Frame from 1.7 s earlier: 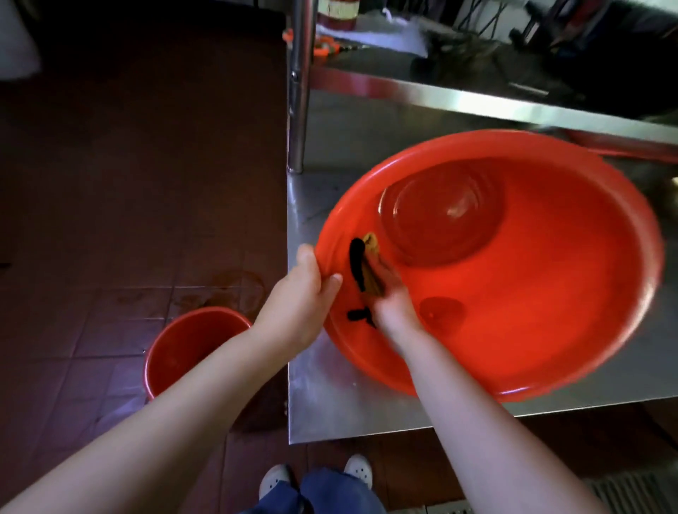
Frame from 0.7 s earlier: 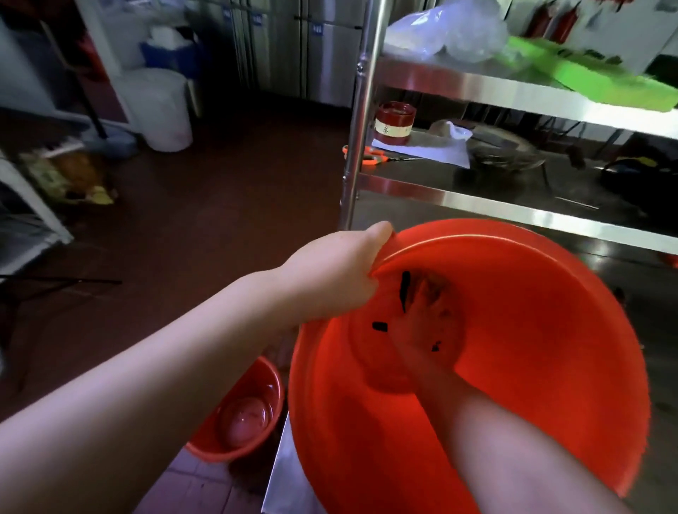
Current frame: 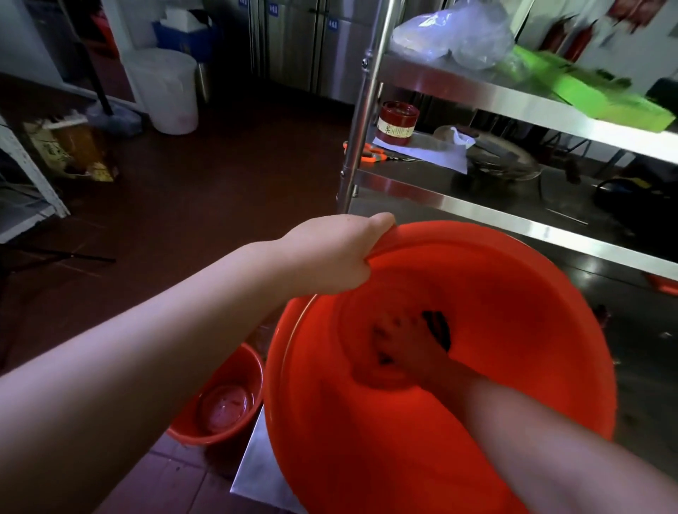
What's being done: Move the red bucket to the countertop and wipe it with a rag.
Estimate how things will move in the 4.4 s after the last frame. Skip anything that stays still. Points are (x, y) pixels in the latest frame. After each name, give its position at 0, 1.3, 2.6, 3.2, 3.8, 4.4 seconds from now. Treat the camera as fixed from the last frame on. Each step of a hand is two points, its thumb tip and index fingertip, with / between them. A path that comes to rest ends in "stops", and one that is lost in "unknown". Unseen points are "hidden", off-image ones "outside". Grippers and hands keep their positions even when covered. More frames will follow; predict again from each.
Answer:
red plastic bucket: (443, 366) (439, 368) (492, 384) (466, 382) (470, 406) (408, 319)
yellow rag with black trim: (424, 333) (377, 378) (422, 380) (414, 338) (379, 386) (437, 269)
left hand: (366, 259)/(379, 238) (402, 249)/(435, 206) (394, 272)/(429, 240) (385, 263)/(417, 230) (390, 268)/(424, 244) (318, 238)/(329, 208)
right hand: (387, 363)/(383, 356) (387, 378)/(368, 383) (394, 418)/(389, 408) (387, 388)/(386, 318) (386, 429)/(369, 412) (476, 304)/(430, 277)

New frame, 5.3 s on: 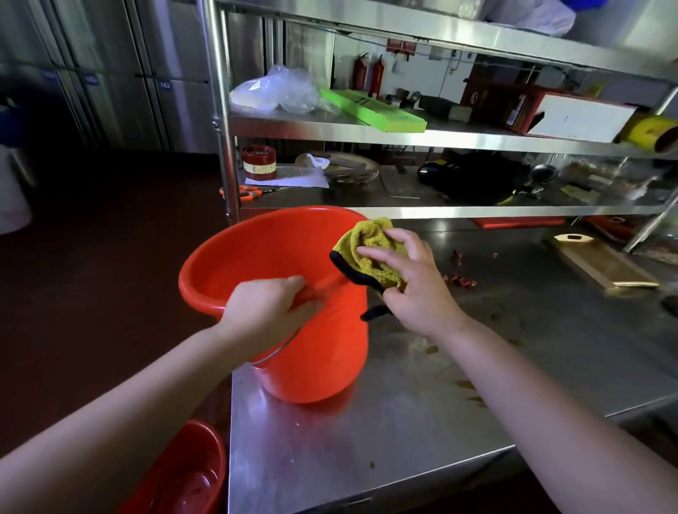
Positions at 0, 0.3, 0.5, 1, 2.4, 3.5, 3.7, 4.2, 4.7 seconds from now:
red plastic bucket: (297, 305) (314, 312) (311, 323) (302, 316) (318, 317) (324, 309) (325, 312) (307, 316) (308, 325)
yellow rag with black trim: (367, 254) (382, 231) (371, 275) (310, 304) (336, 244) (389, 301) (386, 274) (350, 257) (283, 334)
left hand: (322, 297)/(298, 294) (294, 260)/(278, 276) (268, 259)/(270, 272) (253, 250)/(258, 264) (253, 276)/(262, 285) (266, 258)/(275, 275) (255, 274)/(264, 282) (232, 291)/(241, 302) (244, 252)/(242, 276)
right hand: (395, 287)/(356, 249) (398, 263)/(371, 213) (379, 289)/(363, 253) (311, 333)/(305, 307) (334, 250)/(331, 236) (380, 320)/(380, 294) (382, 277)/(383, 264) (344, 266)/(346, 248) (291, 359)/(275, 351)

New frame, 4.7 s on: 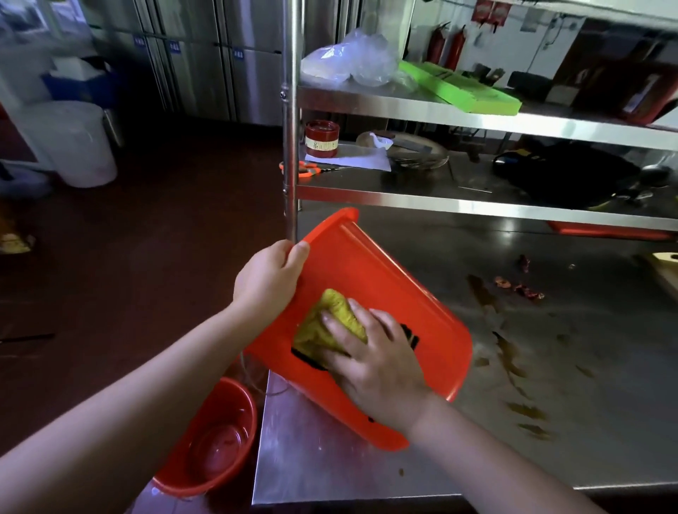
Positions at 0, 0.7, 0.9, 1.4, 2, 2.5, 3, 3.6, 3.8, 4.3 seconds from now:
red plastic bucket: (358, 323) (388, 317) (384, 326) (380, 326) (379, 323) (386, 310) (365, 325) (366, 313) (361, 308) (354, 312)
yellow rag with black trim: (331, 329) (339, 301) (379, 240) (379, 235) (426, 266) (428, 331) (456, 315) (447, 290) (371, 312) (365, 260)
left hand: (300, 237)/(295, 261) (310, 254)/(316, 281) (301, 268)/(313, 295) (294, 277)/(298, 303) (327, 295)/(306, 298) (345, 273)/(328, 269) (335, 260)/(315, 247) (307, 238)/(311, 261) (300, 242)/(306, 260) (281, 251)/(285, 270)
right hand: (335, 357)/(320, 345) (344, 330)/(330, 319) (372, 258)/(371, 226) (373, 255)/(375, 230) (418, 279)/(422, 256) (418, 361)/(416, 326) (445, 330)/(448, 297) (441, 299)/(441, 272) (364, 353)/(352, 314) (354, 286)/(351, 258)

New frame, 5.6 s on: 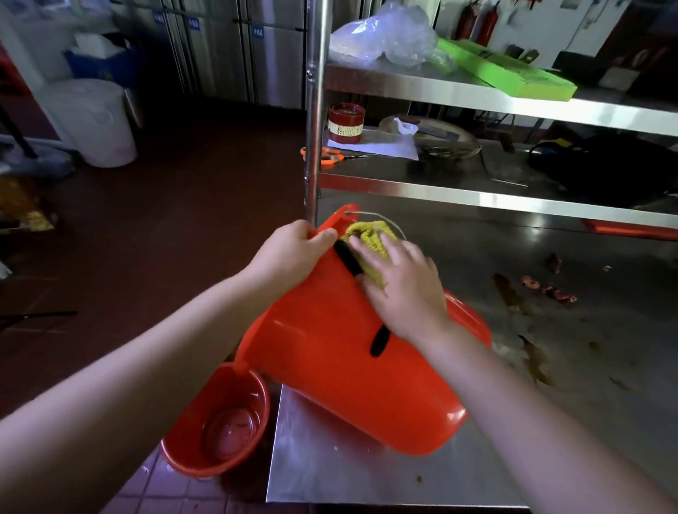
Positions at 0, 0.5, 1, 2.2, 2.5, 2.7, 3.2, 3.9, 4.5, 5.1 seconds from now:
red plastic bucket: (362, 339) (372, 326) (372, 324) (365, 323) (396, 301) (397, 301) (391, 317) (392, 325) (391, 311) (405, 313)
yellow rag with black trim: (366, 248) (430, 272) (415, 309) (421, 368) (459, 304) (404, 320) (428, 280) (366, 244) (476, 286) (482, 274)
left hand: (332, 226)/(322, 241) (314, 236)/(316, 243) (308, 244)/(314, 257) (345, 214)/(328, 227) (343, 246)/(328, 260) (338, 249)/(324, 264) (323, 273)/(312, 285) (313, 271)/(303, 283) (347, 256)/(328, 255) (340, 285)/(315, 286)
right hand: (360, 273)/(354, 238) (423, 284)/(420, 254) (406, 342)/(401, 305) (422, 403)/(412, 383) (449, 331)/(446, 298) (402, 352)/(390, 328) (420, 310)/(413, 276) (360, 278)/(353, 245) (467, 300)/(466, 274) (477, 280)/(476, 259)

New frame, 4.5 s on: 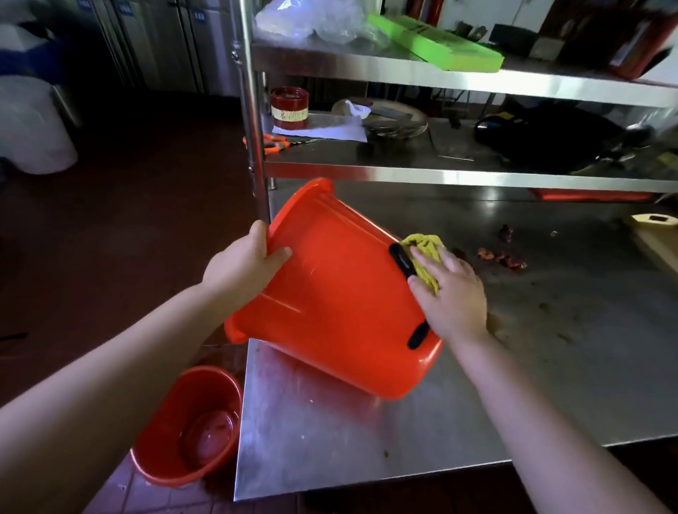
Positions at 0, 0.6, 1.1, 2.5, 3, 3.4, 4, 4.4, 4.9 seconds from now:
red plastic bucket: (337, 295) (350, 295) (348, 310) (363, 304) (370, 286) (352, 289) (353, 296) (341, 292) (355, 306)
yellow rag with black trim: (418, 261) (425, 248) (377, 256) (371, 234) (339, 280) (448, 278) (416, 243) (406, 261) (429, 251)
left hand: (287, 244)/(267, 245) (281, 274)/(255, 278) (268, 319)/(244, 320) (268, 332)/(269, 360) (293, 276)/(311, 295) (266, 265)/(287, 288) (277, 300)/(281, 322) (281, 243)/(275, 246) (273, 295)/(283, 298)
right hand: (410, 276)/(409, 251) (421, 255)/(420, 235) (369, 278)/(368, 246) (364, 252)/(365, 221) (320, 316)/(324, 274) (432, 281)/(450, 260) (406, 255)/(408, 235) (383, 279)/(388, 257) (424, 259)/(424, 242)

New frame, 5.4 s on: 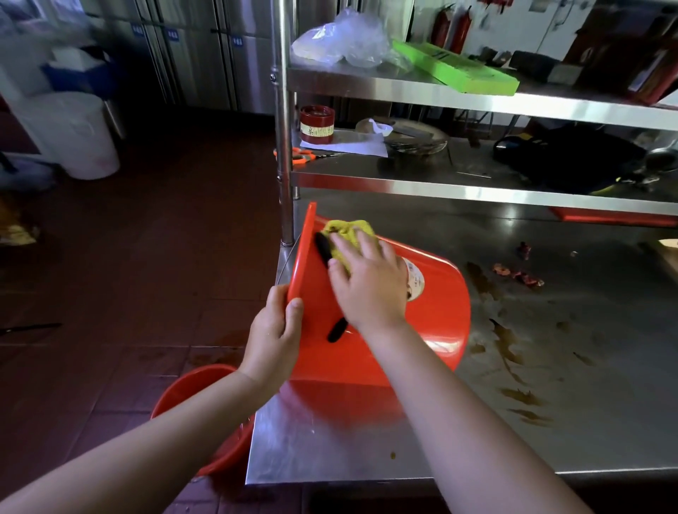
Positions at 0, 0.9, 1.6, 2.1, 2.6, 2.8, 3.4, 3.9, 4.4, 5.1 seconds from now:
red plastic bucket: (376, 303) (387, 305) (388, 307) (370, 311) (388, 297) (380, 301) (374, 302) (366, 302) (364, 304) (383, 274)
yellow rag with black trim: (344, 240) (379, 258) (362, 241) (458, 274) (409, 243) (463, 273) (438, 260) (450, 268) (446, 267) (462, 269)
left hand: (297, 298)/(300, 297) (313, 255)/(317, 252) (307, 291)/(310, 280) (327, 217)/(327, 242) (328, 239)/(334, 243) (312, 257)/(320, 255) (322, 253)/(320, 256) (356, 170)/(341, 149) (348, 201)/(342, 206) (339, 234)/(333, 232)
right hand: (337, 260)/(338, 238) (372, 284)/(373, 258) (355, 260)/(356, 238) (448, 282)/(448, 265) (400, 257)/(402, 238) (464, 276)/(464, 266) (437, 264)/(440, 250) (443, 277)/(449, 257) (440, 274)/(447, 259) (453, 271)/(460, 260)

